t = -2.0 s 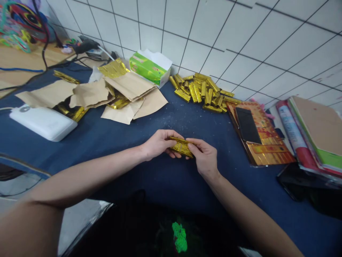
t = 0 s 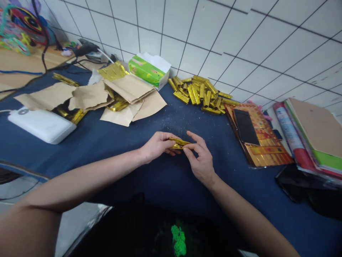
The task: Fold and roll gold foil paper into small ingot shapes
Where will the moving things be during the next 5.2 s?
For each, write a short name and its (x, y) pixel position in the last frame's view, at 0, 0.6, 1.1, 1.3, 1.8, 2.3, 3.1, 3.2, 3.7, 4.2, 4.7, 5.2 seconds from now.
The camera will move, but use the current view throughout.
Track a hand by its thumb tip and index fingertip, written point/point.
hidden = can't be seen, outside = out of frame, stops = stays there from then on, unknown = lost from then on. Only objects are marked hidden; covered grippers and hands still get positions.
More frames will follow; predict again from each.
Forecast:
gold foil paper strip: (178, 143) (180, 144) (181, 144) (182, 144) (181, 144) (181, 142) (182, 145) (182, 145) (183, 144) (183, 143) (185, 136) (183, 123)
left hand: (177, 144)/(184, 142) (181, 146)/(185, 144) (180, 143)/(183, 143) (178, 142)/(181, 144) (178, 141)/(181, 143) (175, 141)/(182, 138) (179, 144)/(182, 147) (179, 144)/(180, 149) (181, 141)/(173, 150) (179, 139)/(169, 149) (181, 134)/(174, 142) (198, 122)/(186, 133)
right hand: (186, 149)/(183, 150) (186, 148)/(185, 150) (186, 144)/(185, 146) (186, 145)/(186, 147) (188, 144)/(187, 147) (190, 146)/(187, 140) (184, 146)/(185, 145) (183, 146)/(184, 147) (186, 144)/(184, 147) (189, 140)/(189, 152) (196, 137)/(194, 151) (195, 124)/(193, 138)

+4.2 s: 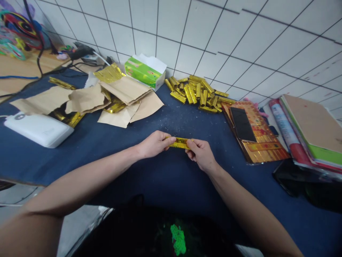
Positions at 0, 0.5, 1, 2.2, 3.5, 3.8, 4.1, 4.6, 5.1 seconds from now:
gold foil paper strip: (181, 143) (182, 136) (180, 123) (189, 121) (187, 126) (183, 126) (180, 126) (188, 127) (187, 133)
left hand: (177, 138)/(168, 149) (179, 134)/(172, 142) (195, 121)/(184, 132) (185, 115)/(177, 127) (187, 117)/(177, 129) (197, 126)/(184, 136) (190, 122)/(181, 131) (188, 120)/(178, 132) (191, 127)/(180, 137)
right hand: (187, 139)/(187, 151) (193, 136)/(192, 150) (192, 124)/(190, 137) (200, 122)/(196, 135) (196, 124)/(194, 136) (195, 126)/(191, 139) (192, 127)/(190, 142) (196, 123)/(195, 136) (188, 128)/(192, 139)

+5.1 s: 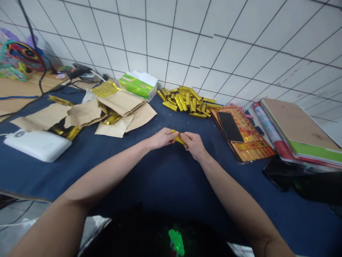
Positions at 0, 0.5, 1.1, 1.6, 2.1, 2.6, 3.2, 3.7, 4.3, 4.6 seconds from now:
gold foil paper strip: (180, 138) (179, 136) (178, 132) (177, 133) (171, 130) (177, 130) (176, 130) (176, 129) (175, 131) (170, 131)
left hand: (182, 132)/(173, 142) (177, 128)/(171, 138) (174, 123)/(167, 133) (176, 123)/(168, 132) (182, 129)/(173, 139) (176, 124)/(169, 133) (173, 120)/(169, 133) (172, 123)/(166, 131) (174, 121)/(166, 130) (187, 133)/(176, 141)
right hand: (180, 134)/(185, 144) (182, 130)/(185, 142) (188, 128)/(187, 141) (182, 132)/(184, 143) (179, 134)/(180, 145) (184, 131)/(185, 141) (183, 135)/(180, 129) (184, 133)/(179, 130) (177, 135)/(178, 145) (176, 138)/(179, 149)

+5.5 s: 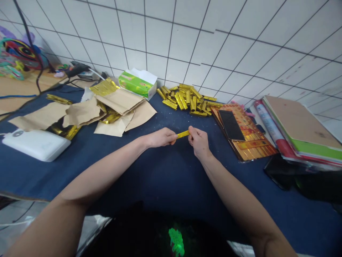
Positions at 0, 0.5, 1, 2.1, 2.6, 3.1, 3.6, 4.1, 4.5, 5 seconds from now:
gold foil paper strip: (183, 134) (190, 132) (183, 134) (175, 132) (184, 133) (193, 135) (180, 128) (178, 131) (179, 137) (176, 137)
left hand: (181, 137)/(172, 145) (185, 138)/(179, 145) (182, 135)/(173, 142) (176, 123)/(165, 132) (183, 137)/(172, 145) (187, 140)/(175, 147) (175, 130)/(163, 136) (174, 123)/(165, 135) (175, 132)/(168, 135) (174, 132)/(168, 137)
right hand: (189, 126)/(192, 140) (177, 133)/(187, 145) (188, 127)/(192, 140) (179, 133)/(185, 147) (193, 124)/(195, 138) (181, 132)/(188, 144) (196, 123)/(196, 137) (186, 131)/(187, 141) (183, 131)/(181, 143) (176, 139)/(180, 148)

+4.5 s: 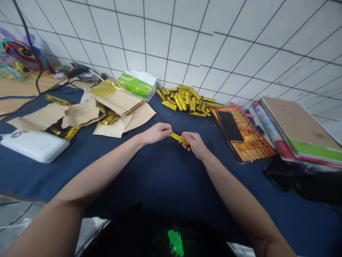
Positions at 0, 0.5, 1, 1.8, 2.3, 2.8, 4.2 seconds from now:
gold foil paper strip: (178, 138) (174, 137) (173, 133) stops
left hand: (174, 133)/(167, 136) (173, 133)/(167, 138) (169, 123)/(164, 133) (169, 127)/(167, 130) (169, 126)/(165, 132) (170, 128)/(167, 134) (170, 124)/(165, 130)
right hand: (182, 132)/(180, 143) (175, 140)/(179, 149) (177, 138)/(179, 144) (176, 137)/(179, 147) (178, 136)/(179, 137) (176, 138)/(180, 148) (174, 139)/(179, 146)

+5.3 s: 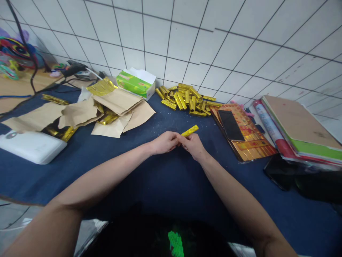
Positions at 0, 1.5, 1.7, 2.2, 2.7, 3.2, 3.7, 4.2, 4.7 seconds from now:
gold foil paper strip: (189, 132) (184, 132) (189, 133) (181, 133) (174, 128) (180, 129) (184, 127) (184, 134) (184, 131)
left hand: (182, 140)/(179, 145) (180, 140)/(176, 144) (182, 141)/(179, 145) (179, 135)/(173, 140) (180, 129)/(174, 132) (176, 129)/(173, 135) (179, 133)/(177, 139) (179, 136)/(177, 141) (180, 137)/(181, 136)
right hand: (178, 134)/(184, 145) (193, 124)/(193, 136) (178, 135)/(182, 145) (187, 128)/(191, 140) (176, 136)/(179, 149) (189, 127)/(190, 139) (191, 125)/(190, 139) (190, 126)/(195, 138) (190, 124)/(190, 139)

